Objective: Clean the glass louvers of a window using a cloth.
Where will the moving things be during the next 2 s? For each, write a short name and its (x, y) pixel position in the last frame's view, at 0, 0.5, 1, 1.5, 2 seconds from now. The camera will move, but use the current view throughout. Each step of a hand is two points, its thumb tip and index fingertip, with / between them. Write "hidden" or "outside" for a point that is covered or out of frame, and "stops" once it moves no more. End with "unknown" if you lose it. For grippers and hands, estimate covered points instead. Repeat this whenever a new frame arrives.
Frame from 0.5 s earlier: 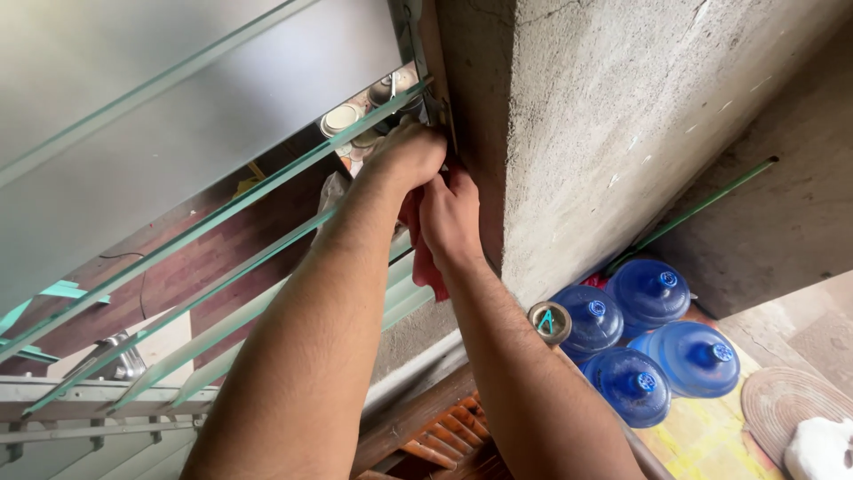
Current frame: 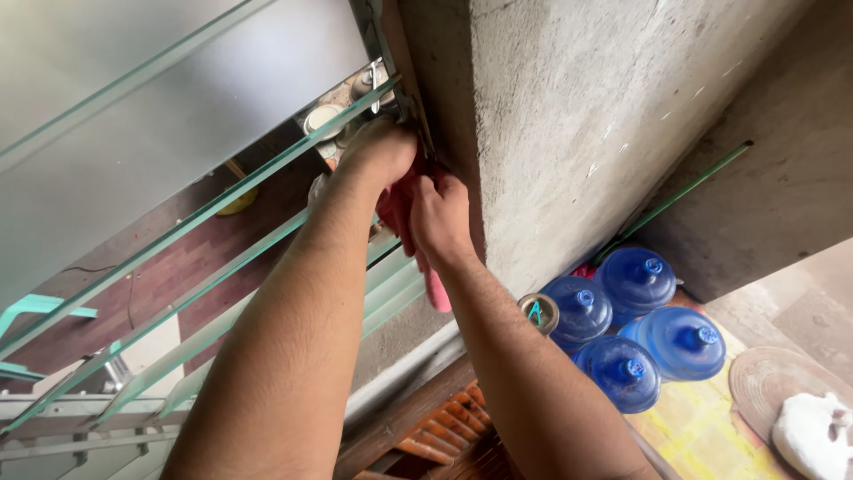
pink-red cloth: (407, 224) (398, 216) (440, 298) (491, 333) (476, 331)
left hand: (394, 129)/(399, 134) (388, 121)/(386, 120) (422, 255)/(407, 244) (416, 159)/(410, 142) (417, 151)/(423, 121)
right hand: (428, 178)/(418, 182) (420, 166)/(418, 155) (456, 303)/(445, 292) (466, 265)/(462, 274) (453, 278)/(452, 286)

